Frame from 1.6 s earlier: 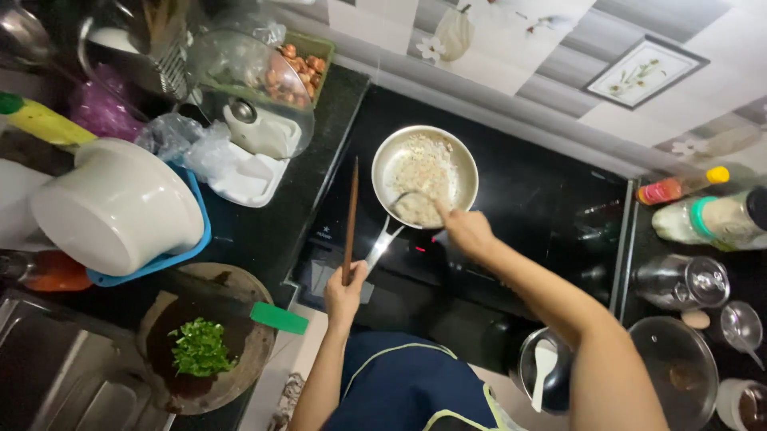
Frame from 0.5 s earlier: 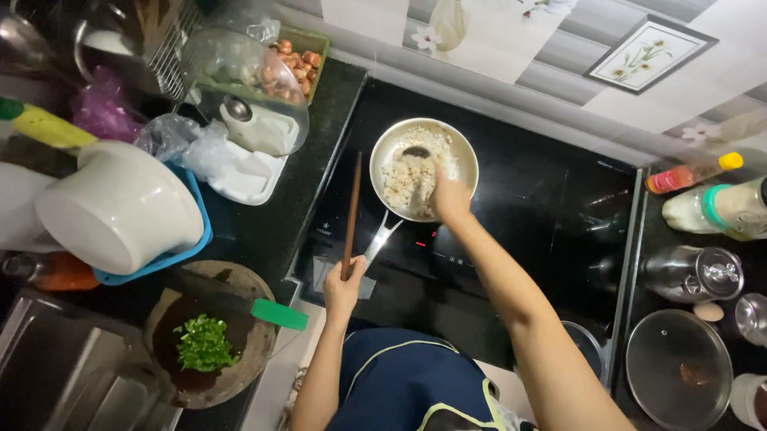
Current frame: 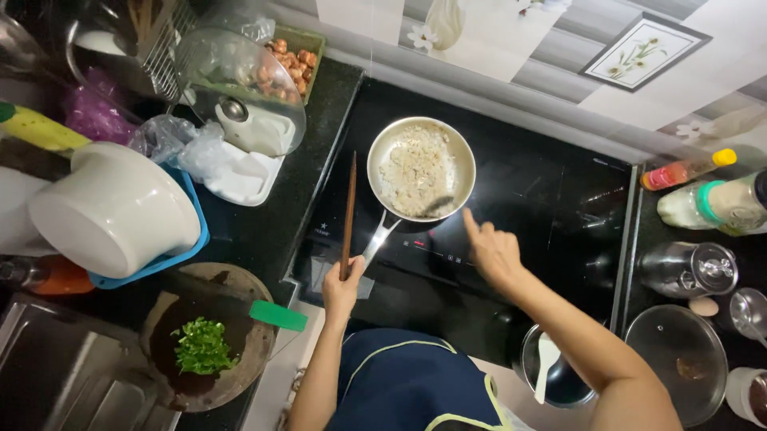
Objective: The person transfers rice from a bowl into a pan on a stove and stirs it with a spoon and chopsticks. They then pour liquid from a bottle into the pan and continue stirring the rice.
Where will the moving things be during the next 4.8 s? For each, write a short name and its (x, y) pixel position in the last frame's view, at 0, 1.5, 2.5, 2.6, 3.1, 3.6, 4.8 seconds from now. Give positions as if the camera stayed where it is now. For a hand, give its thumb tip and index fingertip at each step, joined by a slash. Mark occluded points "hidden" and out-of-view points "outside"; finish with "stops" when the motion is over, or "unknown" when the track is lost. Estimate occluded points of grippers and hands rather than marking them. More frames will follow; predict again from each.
metal spoon: (447, 201) (453, 197) (438, 182) (434, 205) (414, 137) (410, 155) (425, 141)
right hand: (479, 241)/(467, 206) (474, 230)/(465, 200) (464, 230)/(456, 194) (461, 245)/(449, 212) (432, 175)/(425, 143) (434, 191)/(424, 163) (439, 176)/(435, 151)

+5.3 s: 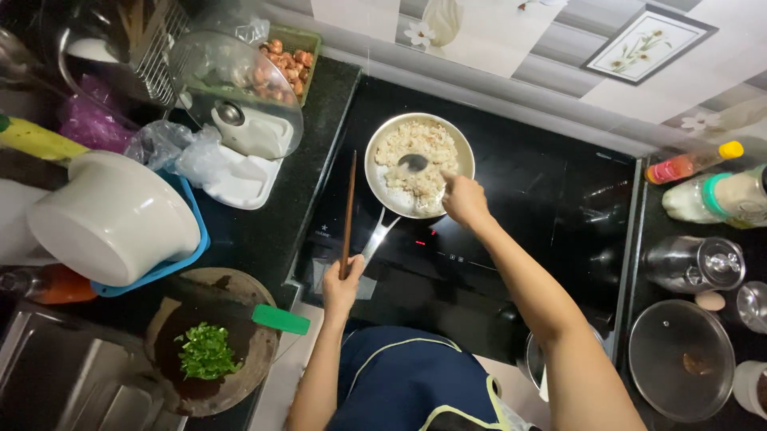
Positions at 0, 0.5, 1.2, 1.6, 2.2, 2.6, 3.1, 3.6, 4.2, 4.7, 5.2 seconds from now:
metal spoon: (427, 165) (421, 164) (429, 173) (442, 188) (459, 149) (431, 173) (430, 146) (387, 135) (441, 164) (420, 124) (459, 166)
right hand: (446, 193)/(440, 172) (442, 185)/(441, 178) (454, 185)/(444, 175) (470, 193)/(461, 185) (471, 171)/(475, 163) (457, 192)/(450, 181) (448, 184)/(445, 155) (425, 161)/(405, 137) (468, 197)/(455, 166) (459, 154)/(441, 132) (488, 213)/(478, 181)

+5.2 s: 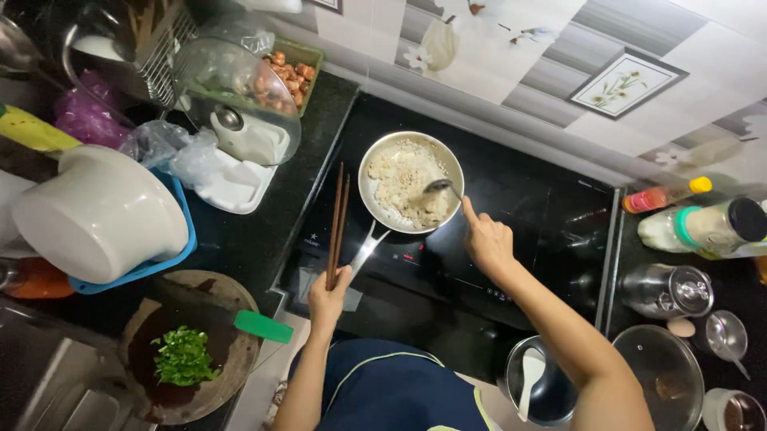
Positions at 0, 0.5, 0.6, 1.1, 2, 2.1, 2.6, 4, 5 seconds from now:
metal spoon: (448, 186) (439, 160) (445, 172) (423, 174) (414, 204) (431, 200) (411, 183) (398, 190) (424, 220)
pair of wooden chopsticks: (337, 227) (339, 229) (346, 230) (268, 300) (215, 348) (226, 339) (218, 349) stops
left hand: (349, 270)/(343, 274) (347, 270)/(345, 274) (349, 271)/(344, 275) (293, 315)/(294, 315) (226, 358)/(214, 335) (227, 348)/(217, 331) (260, 337)/(254, 320) (338, 273)/(342, 261) (358, 282)/(364, 272)
right hand: (474, 232)/(466, 201) (455, 202)/(453, 172) (453, 209)/(453, 179) (440, 218)/(439, 191) (421, 250)/(423, 227) (442, 234)/(443, 217) (421, 213)/(423, 193) (399, 228)/(407, 206) (428, 247)/(432, 232)

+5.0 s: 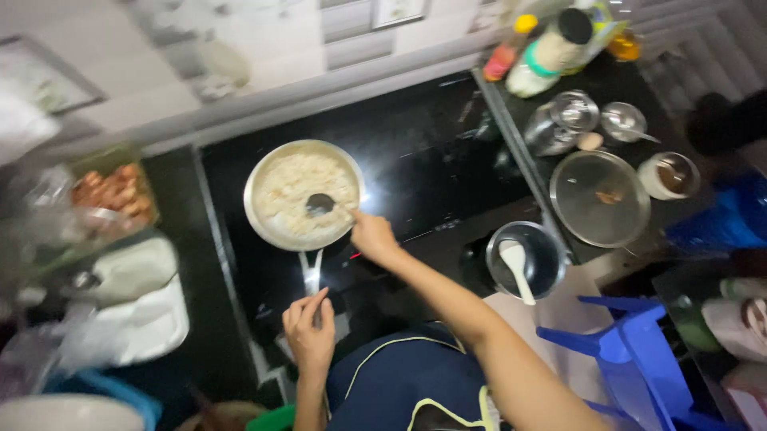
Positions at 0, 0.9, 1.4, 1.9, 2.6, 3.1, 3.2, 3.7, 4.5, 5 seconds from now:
glass sauce bottle with green label: (535, 12) (535, 12) (554, 41) (562, 40) (579, 38) (394, 238) (384, 259) (375, 290) (334, 295) (328, 302)
white bottle cap: outside outside outside (583, 10) outside (408, 216) (395, 236) (380, 269) (358, 273) (346, 273)
left hand: (326, 303)/(324, 291) (364, 284)/(361, 272) unknown
right hand: (356, 223)/(349, 209) (565, 13)/(572, 5) (553, 3)/outside (576, 14)/(583, 6) (614, 11)/outside (411, 228)/(404, 208) (397, 253)/(390, 232) (393, 274)/(365, 269) (359, 294)/(339, 272) (339, 293)/(331, 274)

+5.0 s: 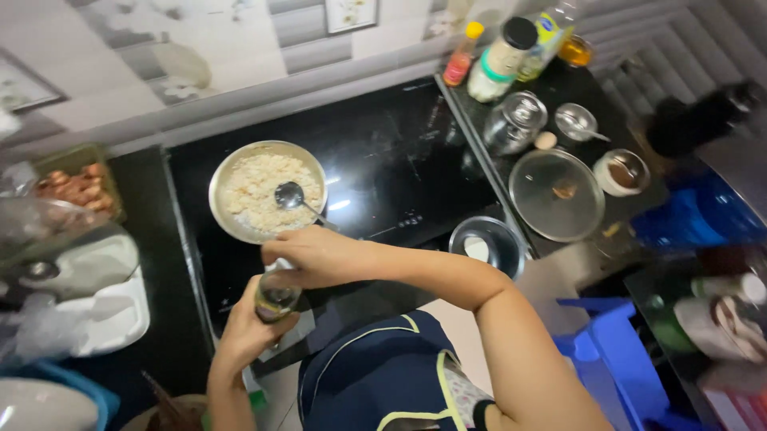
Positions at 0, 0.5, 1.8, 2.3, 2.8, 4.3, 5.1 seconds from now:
metal spoon: (304, 205) (304, 205) (304, 205) (304, 205) (279, 215) (254, 206) (258, 207)
glass sauce bottle with green label: (276, 297) (255, 304) (264, 300) (200, 275) (195, 274) (192, 246) (193, 244)
white bottle cap: (279, 266) (234, 280) hidden (352, 203) stops
left hand: (297, 319)/(283, 285) (284, 329)/(273, 276) (278, 333)/(281, 287) (234, 283)/(198, 264) (226, 281)/(184, 268) (201, 264)/(183, 233) (197, 262)/(182, 231)
right hand: (275, 286)/(270, 267) (268, 305)/(234, 284) (293, 255)/(270, 238) (351, 212)/(359, 195) (306, 254)/(295, 228) (261, 180)/(269, 192) (263, 182)/(269, 192)

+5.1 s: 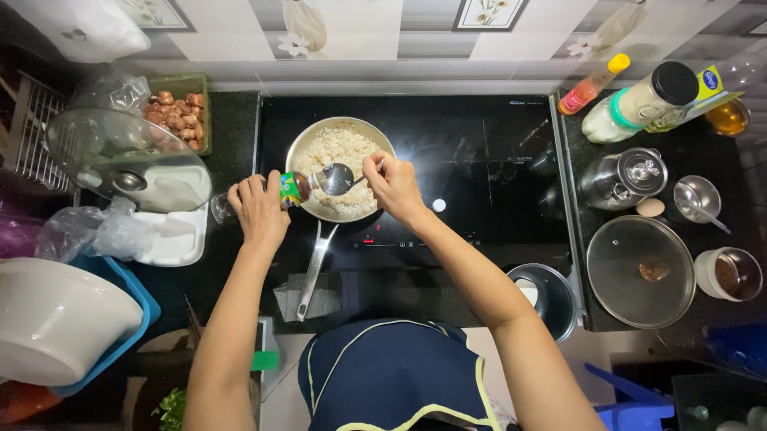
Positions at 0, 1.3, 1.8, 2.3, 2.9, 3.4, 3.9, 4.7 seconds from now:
metal spoon: (352, 182) (353, 182) (352, 182) (365, 178) (324, 139) (345, 141) (354, 146) (370, 161)
glass sauce bottle with green label: (280, 192) (281, 191) (285, 188) (250, 223) (249, 285) (241, 286) (198, 275) (143, 283)
left hand: (277, 208)/(276, 176) (279, 207)/(279, 176) (292, 206)/(274, 173) (276, 231)/(241, 215) (280, 287)/(243, 274) (275, 284)/(238, 275) (231, 262)/(187, 267) (201, 280)/(137, 308)
right hand: (365, 160)/(366, 171) (365, 159)/(365, 172) (368, 158)/(366, 170) (375, 171)/(379, 175) (333, 143)/(340, 143) (359, 161)/(362, 162) (373, 182)/(367, 176) (382, 182)/(384, 174)

